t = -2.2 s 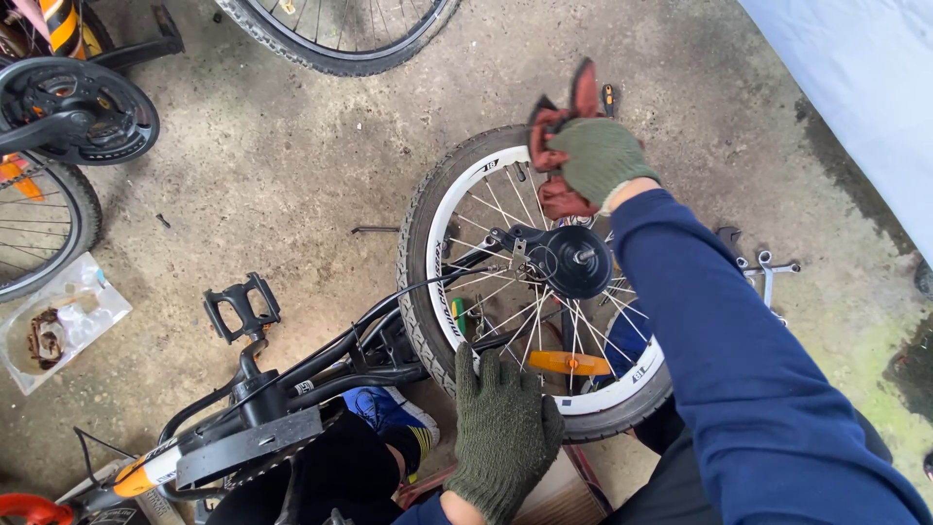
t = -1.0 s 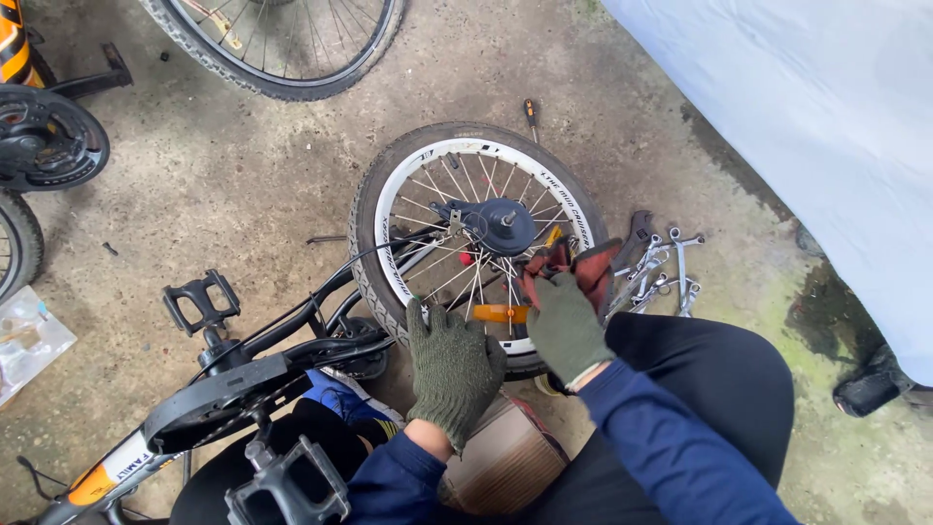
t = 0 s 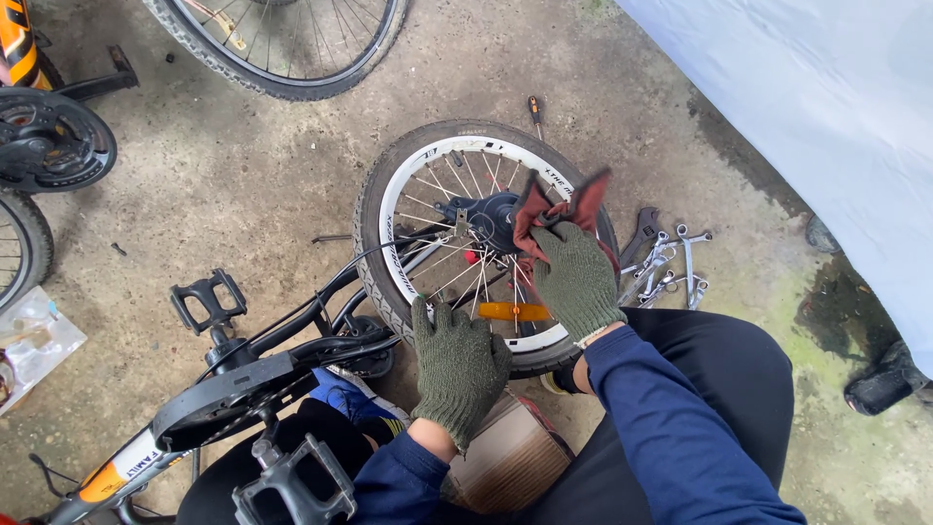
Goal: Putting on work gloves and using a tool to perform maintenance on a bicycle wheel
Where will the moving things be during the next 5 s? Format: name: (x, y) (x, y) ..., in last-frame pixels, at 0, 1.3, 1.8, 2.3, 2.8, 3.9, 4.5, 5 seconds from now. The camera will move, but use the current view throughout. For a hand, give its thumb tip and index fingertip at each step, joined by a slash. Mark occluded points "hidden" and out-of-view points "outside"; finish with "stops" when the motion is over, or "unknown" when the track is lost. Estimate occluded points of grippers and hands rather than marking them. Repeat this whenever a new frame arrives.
red cleaning rag: (554, 219) (551, 235) (548, 233) (552, 239) (563, 220) (567, 238) stops
right hand: (535, 267)/(527, 236) (501, 270)/(504, 236) (500, 280)/(496, 241) (506, 290)/(504, 247) (536, 251)/(531, 210) (524, 271)/(530, 221) (527, 274)/(533, 220) (522, 282)/(530, 232)

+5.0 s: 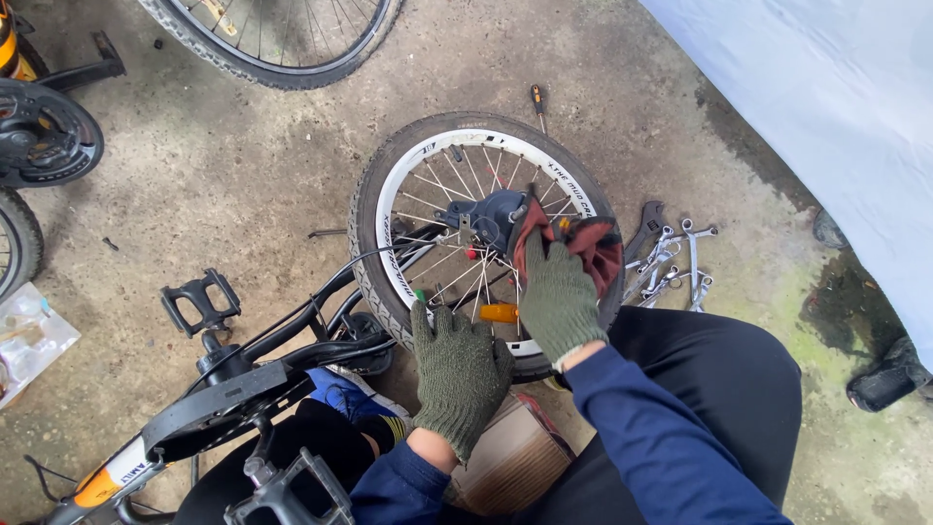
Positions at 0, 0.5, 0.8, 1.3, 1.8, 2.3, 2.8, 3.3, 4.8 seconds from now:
red cleaning rag: (566, 244) (558, 244) (566, 237) (569, 291) (597, 259) (565, 303) (556, 304) (587, 306) (550, 317)
right hand: (525, 285)/(533, 234) (514, 286)/(530, 244) (531, 273)/(540, 215) (558, 320)/(554, 279) (567, 285)/(602, 249) (538, 328)/(561, 315) (544, 337)/(558, 317) (572, 331)/(589, 320) (548, 342)/(553, 313)

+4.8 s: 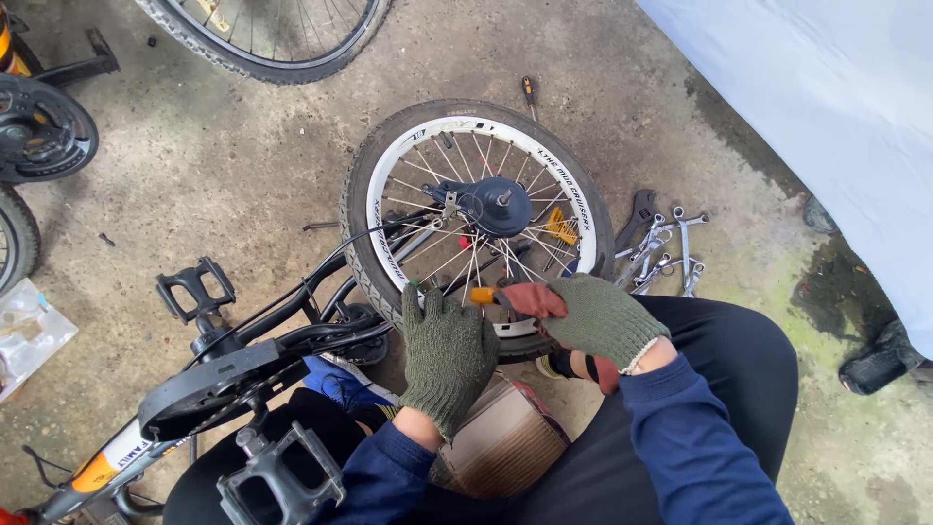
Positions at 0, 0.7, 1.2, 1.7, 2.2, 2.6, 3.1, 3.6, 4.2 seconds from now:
red cleaning rag: (539, 302) (508, 309) (429, 272) (401, 276) (391, 274) (473, 299) (530, 300) (508, 316) (507, 313)
left hand: (492, 326)/(473, 317) (497, 347)/(476, 320) (513, 396)/(486, 336) (516, 396)/(490, 332) (500, 385)/(498, 343) (496, 381)/(499, 366) (489, 365)/(478, 324) (499, 372)/(479, 318) (504, 363)/(474, 287)
right hand: (537, 326)/(542, 298) (506, 325)/(508, 296) (427, 293)/(430, 255) (418, 302)/(408, 276) (400, 281)/(409, 289) (491, 319)/(485, 300) (542, 315)/(534, 284) (498, 346)/(498, 303) (495, 332)/(494, 306)

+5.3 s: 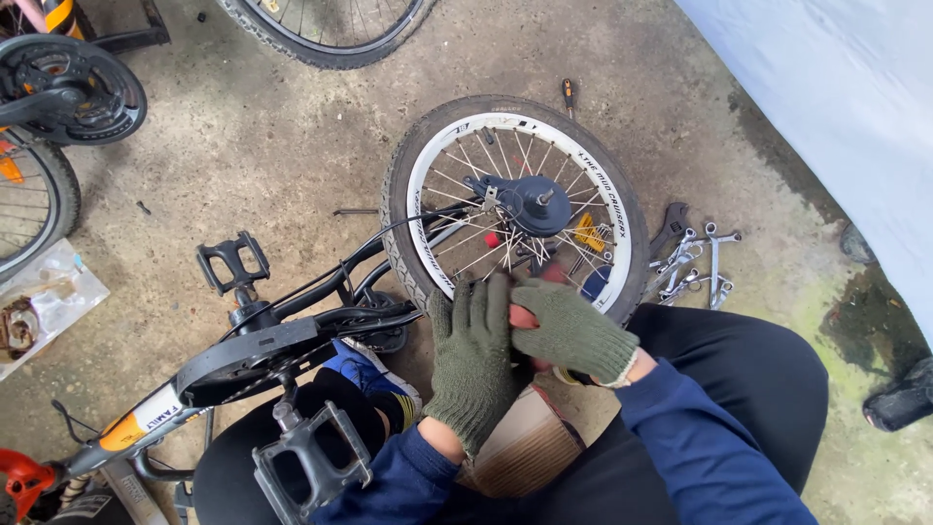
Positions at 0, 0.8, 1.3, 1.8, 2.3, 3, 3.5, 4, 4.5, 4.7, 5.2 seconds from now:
red cleaning rag: (529, 309) (530, 308) (527, 309) (540, 325) (620, 306) (521, 265) (530, 254) (532, 290) (503, 284) (507, 327) (509, 329)
left hand: (532, 358)/(502, 275) (527, 368)/(503, 284) (532, 366)/(504, 278) (530, 368)/(504, 278) (539, 366)/(507, 291) (533, 364)/(507, 313) (540, 365)/(506, 313) (527, 370)/(508, 311) (524, 385)/(520, 358) (502, 403)/(502, 393) (314, 436)/(300, 402)
right hand: (503, 336)/(508, 302) (517, 335)/(522, 316) (519, 328)/(519, 323) (531, 336)/(532, 333) (584, 308)/(598, 292) (504, 301)/(505, 278) (491, 299)/(489, 259) (525, 273)/(526, 243) (496, 322)/(472, 312) (504, 347)/(484, 336) (506, 338)/(504, 301)

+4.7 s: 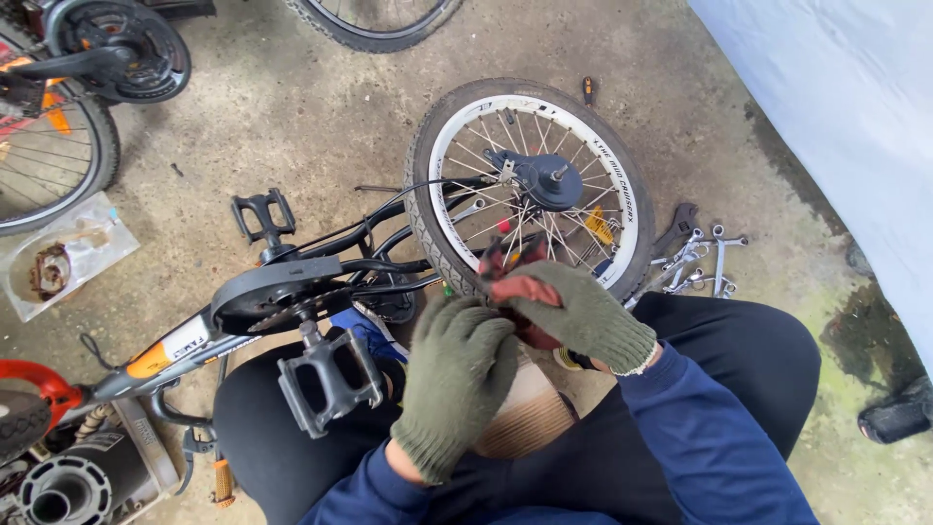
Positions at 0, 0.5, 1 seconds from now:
red cleaning rag: (519, 280) (521, 283) (421, 306)
left hand: (511, 336)/(512, 330) (335, 362)/(327, 325) (408, 341)/(392, 275)
right hand: (515, 298)/(497, 287) (518, 289)/(518, 258) (480, 303)/(479, 262)

